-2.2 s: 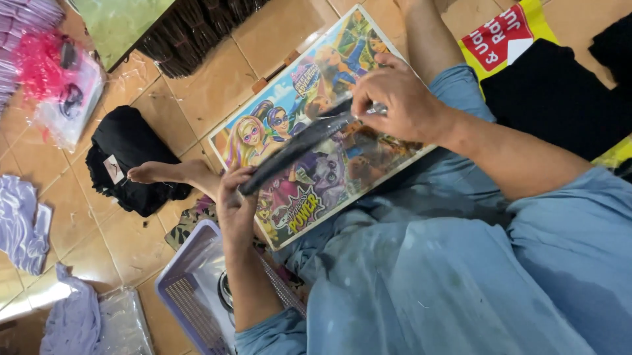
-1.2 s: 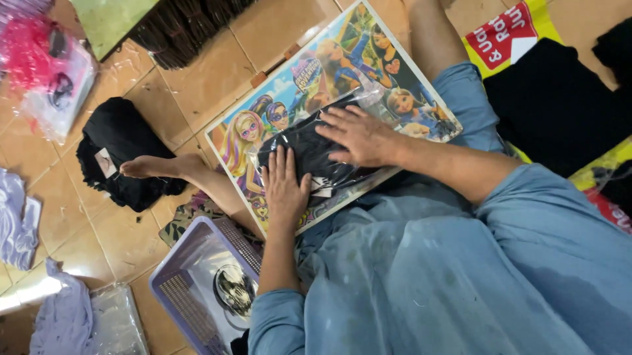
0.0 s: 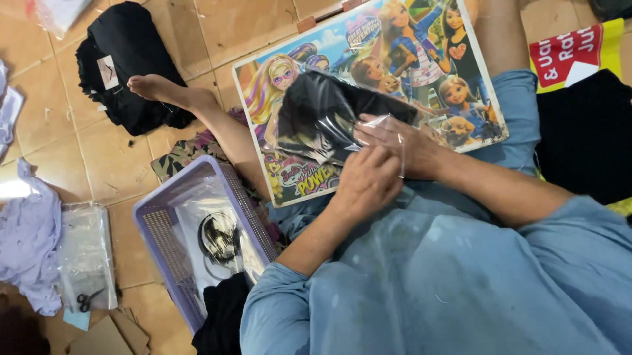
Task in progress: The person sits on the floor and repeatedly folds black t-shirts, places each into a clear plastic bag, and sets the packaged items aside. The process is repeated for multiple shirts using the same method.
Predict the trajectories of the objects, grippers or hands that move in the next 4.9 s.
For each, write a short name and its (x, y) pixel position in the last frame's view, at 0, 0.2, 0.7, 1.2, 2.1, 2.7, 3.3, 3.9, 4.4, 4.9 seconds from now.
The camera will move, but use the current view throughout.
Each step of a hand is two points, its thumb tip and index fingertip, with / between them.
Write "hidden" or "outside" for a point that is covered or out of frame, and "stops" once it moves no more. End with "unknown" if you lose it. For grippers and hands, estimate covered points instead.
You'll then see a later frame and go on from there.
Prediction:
black t-shirt in clear plastic bag: (336, 120) (352, 143) (359, 139) (358, 140) (356, 144) (352, 131) (343, 120) (363, 141) (372, 144) (366, 145)
left hand: (403, 178)/(393, 169) (429, 194)/(425, 190) (327, 140)/(308, 110) (310, 141)/(296, 115) (311, 143)/(299, 116) (424, 201)/(422, 146) (393, 161)/(385, 155) (431, 173)/(427, 167) (449, 183)/(441, 179) (332, 115)/(325, 89)
right hand: (369, 158)/(357, 136) (335, 156)/(325, 126) (324, 159)/(315, 114) (341, 177)/(331, 140) (391, 182)/(384, 139) (376, 156)/(368, 124) (370, 174)/(347, 122) (360, 106)/(369, 55) (413, 14)/outside outside

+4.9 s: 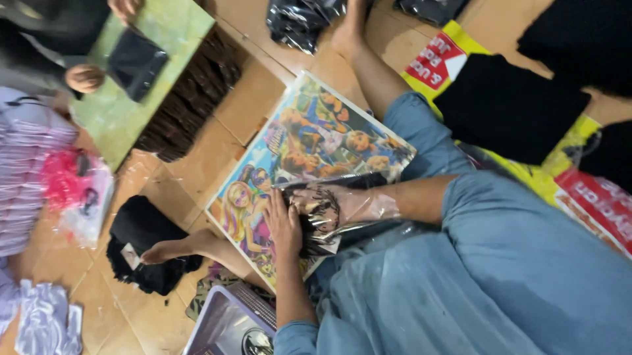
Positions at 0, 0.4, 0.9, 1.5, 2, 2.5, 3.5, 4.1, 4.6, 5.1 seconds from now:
black t-shirt in clear plastic bag: (334, 210) (348, 205) (347, 215) (295, 201) (287, 181) (294, 189) (300, 201) (305, 199) (307, 199) (289, 184)
left hand: (291, 206)/(277, 190) (299, 205)/(281, 188) (308, 209)/(298, 197) (266, 231)/(251, 223) (249, 234)/(241, 221) (318, 253)/(314, 254) (338, 266)/(338, 264) (337, 262)/(337, 262) (338, 263)/(336, 261) (297, 251)/(295, 242)
right hand: (333, 17)/outside (403, 186)/(392, 171) (371, 178)/(376, 167) (325, 162)/(322, 151) (338, 208)/(337, 199) (353, 193)/(365, 183) (276, 228)/(250, 202) (280, 223)/(262, 202) (283, 197)/(268, 172) (290, 190)/(281, 181)

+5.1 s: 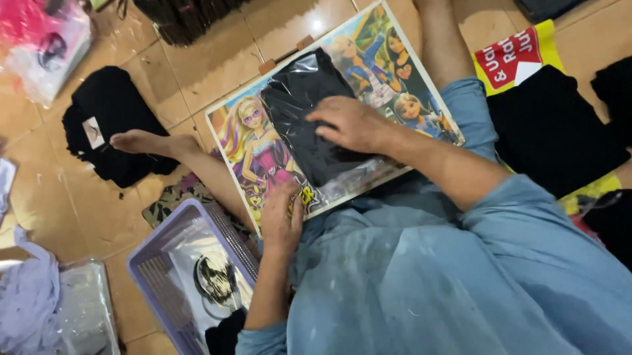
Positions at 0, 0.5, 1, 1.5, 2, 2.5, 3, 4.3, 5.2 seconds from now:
black t-shirt in clear plastic bag: (318, 123) (303, 103) (309, 107) (309, 107) (314, 120) stops
left hand: (298, 197)/(299, 186) (305, 184)/(315, 167) (304, 181)/(315, 168) (302, 181)/(314, 168) (306, 201)/(307, 187) (305, 207)/(308, 204) (297, 193)/(298, 195) (292, 193)/(296, 177) (312, 202)/(296, 177)
right hand: (316, 130)/(310, 116) (356, 127)/(348, 124) (330, 185)/(329, 184) (326, 186)/(322, 182) (494, 225)/(494, 226) (384, 162)/(369, 164) (369, 155)/(371, 155) (371, 151)/(368, 131) (373, 147)/(366, 130)

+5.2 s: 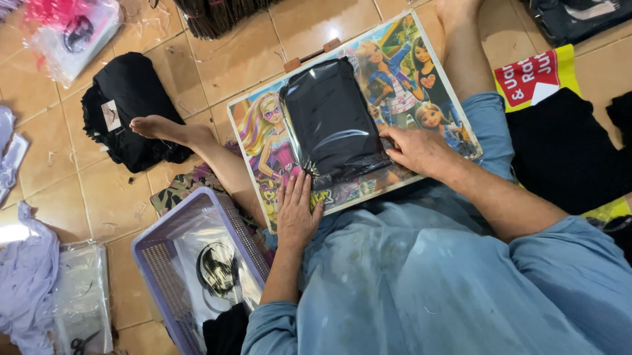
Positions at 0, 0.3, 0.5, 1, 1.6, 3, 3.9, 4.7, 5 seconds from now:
black t-shirt in clear plastic bag: (333, 120) (332, 120) (332, 121) (332, 121) (332, 121) (330, 124) (325, 154) (330, 171) (335, 178)
left hand: (323, 201)/(310, 175) (323, 202)/(309, 175) (322, 202)/(309, 175) (322, 202)/(309, 175) (322, 202)/(309, 175) (320, 200)/(307, 174) (287, 180)/(299, 176) (298, 196)/(305, 191) (294, 199)/(302, 194)
right hand: (390, 151)/(384, 134) (389, 152)/(384, 135) (389, 152)/(383, 136) (388, 154)/(384, 137) (388, 153)/(383, 135) (380, 150)/(378, 131) (427, 108)/(418, 87) (362, 127)/(369, 101) (364, 142)/(365, 131)

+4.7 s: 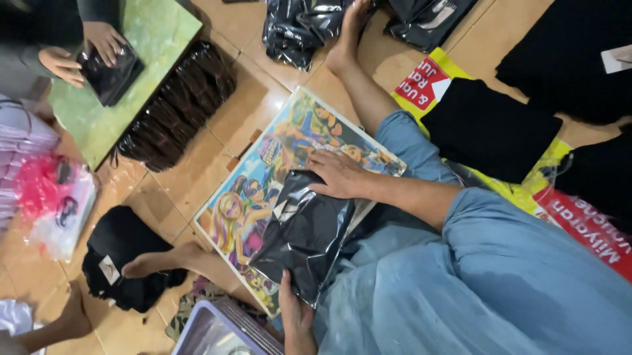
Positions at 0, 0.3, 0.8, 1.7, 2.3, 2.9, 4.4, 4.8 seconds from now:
black t-shirt in clear plastic bag: (304, 235) (311, 240) outside outside hidden hidden hidden hidden
clear plastic bag with black logo: (225, 345) (225, 345) (225, 345) (225, 345) outside outside (288, 192) (289, 186)
left hand: (286, 270)/(292, 263) (284, 276)/(292, 266) (255, 256)/(246, 242) (252, 257)/(238, 250) outside outside (321, 221)/(314, 208) (336, 211)/(325, 208)
right hand: (309, 189)/(306, 165) (313, 202)/(311, 192) (326, 5)/outside (322, 123)/(330, 98) (317, 128)/(327, 110) (315, 130)/(314, 104) (329, 180)/(319, 172) (352, 220)/(347, 214)

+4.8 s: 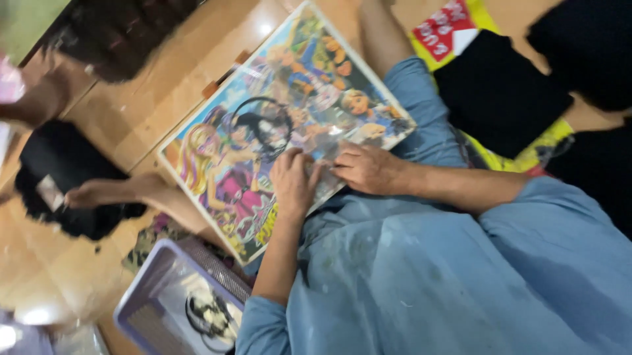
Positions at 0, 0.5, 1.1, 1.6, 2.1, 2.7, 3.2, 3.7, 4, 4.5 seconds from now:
clear plastic bag with black logo: (276, 133) (295, 119) (293, 113) (290, 111) (288, 111) (279, 114) (270, 116) (251, 140) stops
folded black t-shirt: (502, 94) (502, 94) (500, 90) (502, 85) (477, 71) (473, 67) (487, 14) (314, 129) (315, 165) (307, 179)
left hand: (322, 166)/(311, 160) (321, 168)/(310, 164) (324, 162)/(312, 160) (323, 162)/(312, 160) (322, 162)/(311, 160) (320, 162)/(309, 160) (325, 162)/(312, 157) (267, 171)/(292, 152) (263, 180)/(278, 169) (252, 183)/(272, 167)
right hand: (339, 179)/(334, 172) (505, 79)/(514, 60) (537, 114)/(554, 124) (548, 98)/(563, 100) (518, 54)/(521, 54) (477, 66)/(493, 69) (511, 7)/(499, 1) (335, 121)/(329, 127) (352, 167)/(351, 166) (311, 167)/(309, 154)

